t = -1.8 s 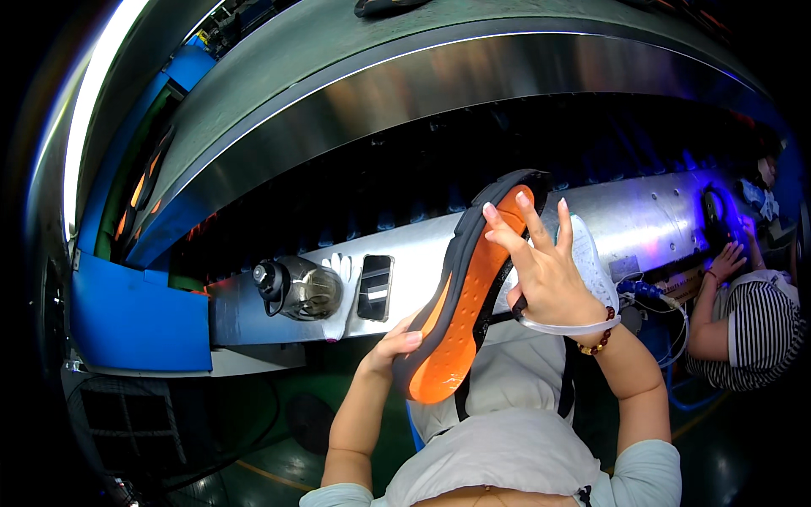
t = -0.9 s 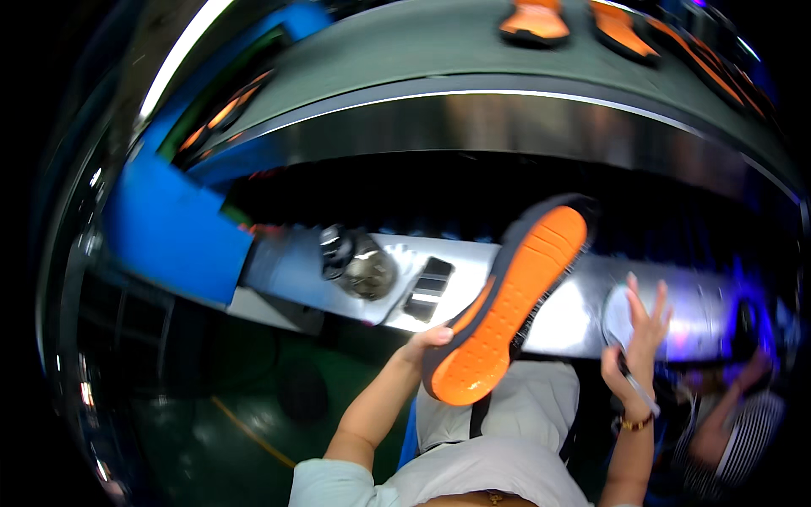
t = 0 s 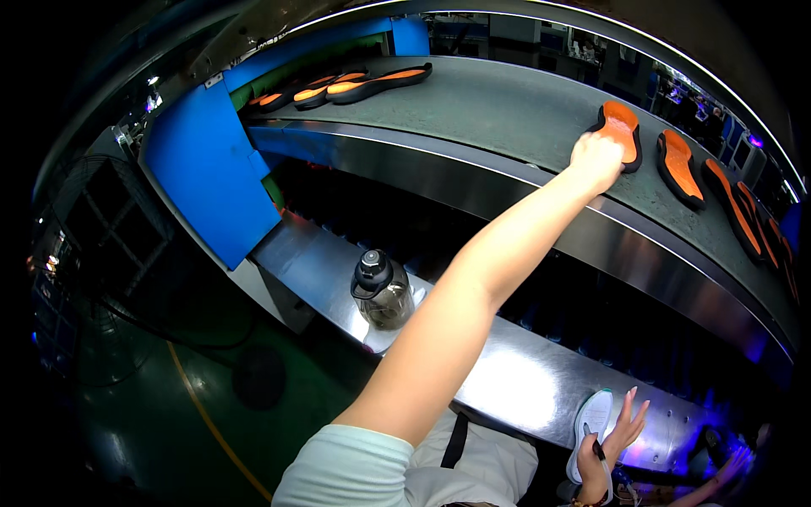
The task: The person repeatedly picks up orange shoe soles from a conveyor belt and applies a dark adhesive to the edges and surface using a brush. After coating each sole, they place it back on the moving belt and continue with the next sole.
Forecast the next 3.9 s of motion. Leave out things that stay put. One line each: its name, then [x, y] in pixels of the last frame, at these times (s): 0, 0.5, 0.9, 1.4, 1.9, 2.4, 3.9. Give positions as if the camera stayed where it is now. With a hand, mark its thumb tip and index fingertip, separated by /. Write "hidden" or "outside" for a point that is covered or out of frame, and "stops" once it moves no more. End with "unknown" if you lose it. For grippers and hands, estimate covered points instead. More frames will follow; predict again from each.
orange shoe sole with black rim: [617, 134] [598, 222] [541, 372] [520, 359] [481, 331] [499, 369] [513, 386]
black-handled glue brush with feed tube: [597, 447] [604, 437] [606, 418] [536, 449] [579, 456] [589, 392] [560, 419]
left hand: [621, 177]/[617, 157] [540, 293]/[550, 250] [485, 413]/[521, 384] [471, 400]/[505, 371] [438, 371]/[469, 341] [475, 336]/[511, 339] [476, 336]/[526, 338]
right hand: [596, 439]/[630, 393] [608, 432]/[637, 385] [582, 431]/[591, 389] [526, 436]/[517, 409] [579, 435]/[586, 407] [587, 397]/[589, 381] [537, 424]/[535, 409]

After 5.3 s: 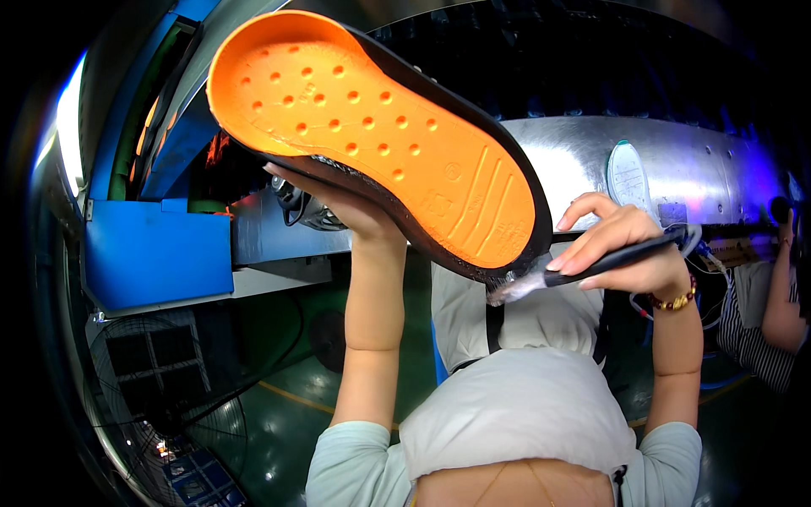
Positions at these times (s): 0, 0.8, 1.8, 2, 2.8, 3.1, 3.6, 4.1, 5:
orange shoe sole with black rim: [387, 146] [437, 91] [547, 209] [536, 219] [495, 160] [523, 180] [487, 184] [478, 178] [400, 147]
black-handled glue brush with feed tube: [585, 265] [542, 267] [588, 260] [599, 240] [574, 169] [571, 133] [565, 201] [544, 204] [573, 265]
left hand: [271, 176]/[302, 105] [355, 178]/[385, 154] [490, 184]/[516, 198] [481, 193]/[509, 207] [436, 142]/[499, 132] [464, 157]/[528, 147] [415, 173]/[494, 149] [395, 179]/[477, 140] [314, 186]/[369, 113]
right hand: [582, 288]/[570, 272] [550, 288]/[539, 268] [576, 282]/[559, 272] [590, 264]/[574, 251] [574, 181]/[563, 157] [561, 135]/[557, 122] [559, 210]/[548, 194] [533, 218]/[518, 203] [565, 284]/[555, 268]

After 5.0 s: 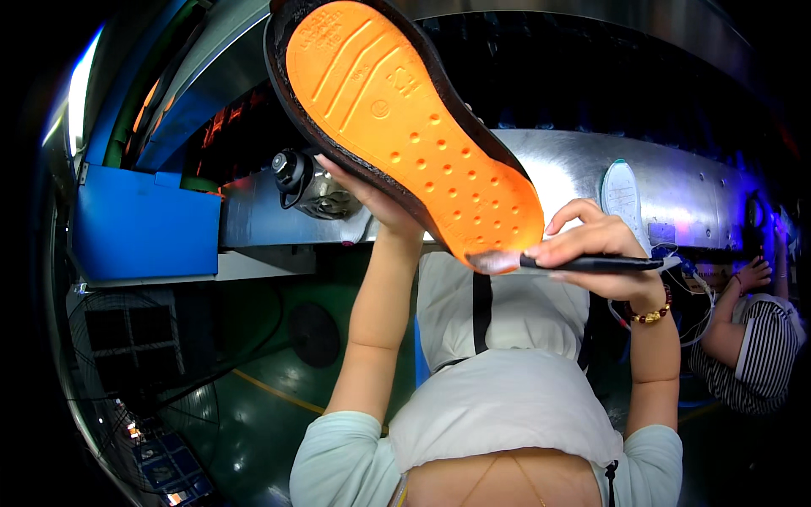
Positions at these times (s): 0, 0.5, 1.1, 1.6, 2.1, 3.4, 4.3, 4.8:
orange shoe sole with black rim: [405, 137] [457, 102] [409, 127] [445, 98] [572, 157] [518, 205] [522, 166] [503, 173]
black-handled glue brush with feed tube: [564, 262] [573, 211] [551, 213] [531, 215] [580, 263] [629, 246] [570, 214] [580, 133]
left hand: [318, 165]/[378, 101] [439, 164]/[473, 148] [401, 177]/[430, 142] [385, 187]/[432, 147] [504, 166]/[548, 156] [421, 197]/[446, 205] [445, 180]/[486, 171] [442, 190]/[478, 176]
right hand: [555, 281]/[546, 264] [580, 217]/[568, 196] [519, 207]/[511, 180] [541, 229]/[532, 206] [575, 277]/[567, 261] [618, 259]/[614, 247] [572, 223]/[560, 204] [569, 134]/[568, 122]

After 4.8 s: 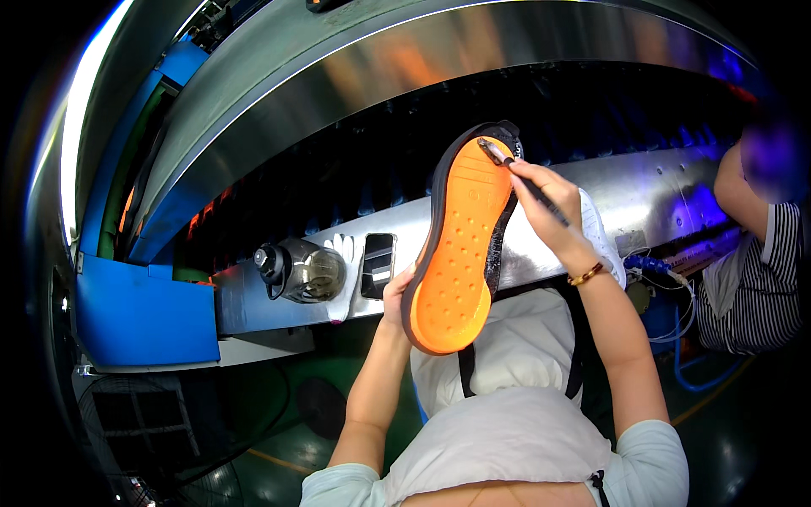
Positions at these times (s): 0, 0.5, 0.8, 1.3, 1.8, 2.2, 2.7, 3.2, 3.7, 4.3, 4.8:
orange shoe sole with black rim: [463, 238] [456, 254] [448, 276] [186, 201] [322, 171] [326, 202] [362, 191] [157, 108] [185, 106] stops
orange shoe sole with black rim: [327, 3] [327, 3] [327, 3] [327, 3] [327, 3] [327, 3] [327, 3] [327, 3] outside [329, 108] [483, 242]
black-handled glue brush with feed tube: [525, 183] [574, 225] [587, 227] [594, 221] [597, 214] [600, 212] [599, 219] [596, 221] [605, 238] [614, 216] [542, 216]
left hand: [410, 266]/[440, 246] [418, 266]/[456, 255] [401, 314]/[439, 297] [172, 273]/[205, 204] [287, 249]/[338, 190] [298, 305]/[345, 241] [326, 315]/[367, 261] [146, 163]/[174, 102] [324, 29]/[304, 19] [291, 225]/[309, 172] [412, 227]/[472, 205]
right hand: [515, 187]/[512, 176] [583, 224]/[575, 211] [603, 226]/[594, 216] [609, 222]/[600, 213] [612, 212]/[606, 201] [614, 210]/[609, 199] [612, 215]/[605, 208] [610, 221]/[603, 211] [616, 236]/[610, 228] [616, 224]/[613, 208] [549, 219]/[542, 203]

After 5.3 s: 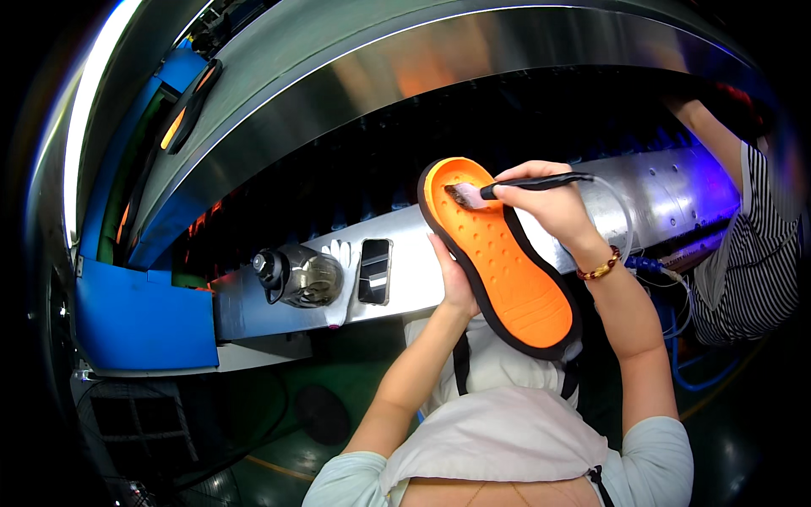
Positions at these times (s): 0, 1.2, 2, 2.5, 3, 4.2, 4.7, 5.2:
orange shoe sole with black rim: [498, 257] [450, 238] [405, 218] [377, 186] [382, 151] [465, 222] [488, 285] [471, 260]
black-handled glue brush with feed tube: [520, 186] [536, 240] [564, 296] [556, 294] [506, 265] [513, 302] [557, 292] [570, 250]
left hand: [430, 236]/[485, 214] [355, 238]/[393, 187] [304, 223]/[347, 165] [250, 180]/[324, 114] [335, 253]/[394, 184] [394, 209]/[440, 203] [433, 259]/[464, 263] [389, 265]/[427, 259]
right hand: [501, 194]/[497, 185] [517, 268]/[508, 253] [552, 317]/[544, 303] [553, 303]/[545, 290] [508, 277]/[504, 257] [510, 315]/[494, 304] [547, 309]/[536, 305] [557, 278]/[545, 267]

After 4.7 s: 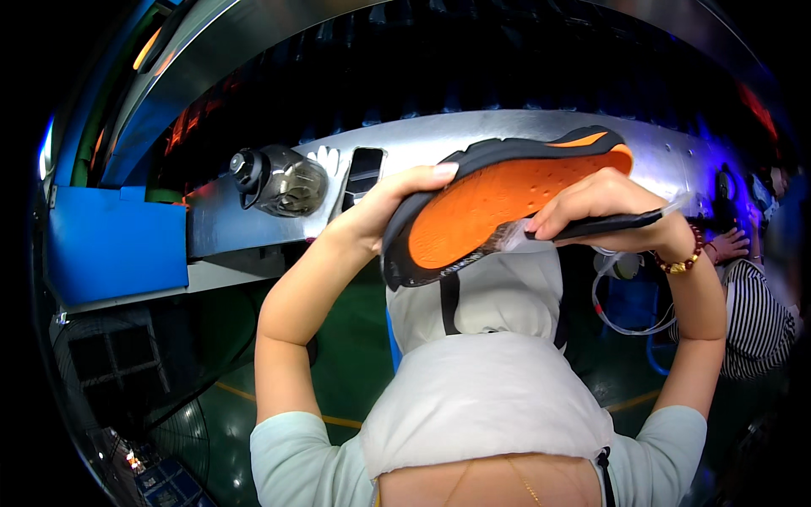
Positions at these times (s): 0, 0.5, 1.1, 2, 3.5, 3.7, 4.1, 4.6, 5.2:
orange shoe sole with black rim: [507, 203] [483, 177] [469, 167] [414, 125] [509, 124] [508, 160] [496, 207] [487, 222] [480, 182]
black-handled glue brush with feed tube: [580, 227] [596, 187] [552, 174] [550, 212] [534, 242] [558, 229] [587, 252] [590, 245] [559, 189]
left hand: [446, 163]/[476, 178] [387, 169]/[430, 169] [418, 121]/[482, 121] [336, 131]/[439, 73] [420, 134]/[469, 136] [452, 143]/[479, 161] [455, 176]/[472, 201] [400, 220]/[435, 219] [420, 190]/[456, 187]
right hand: [566, 244]/[556, 236] [577, 214]/[568, 199] [538, 178]/[532, 163] [526, 231]/[519, 213] [532, 258]/[520, 243] [548, 262]/[536, 248] [572, 263]/[558, 258] [589, 263]/[581, 251] [552, 194]/[543, 185]

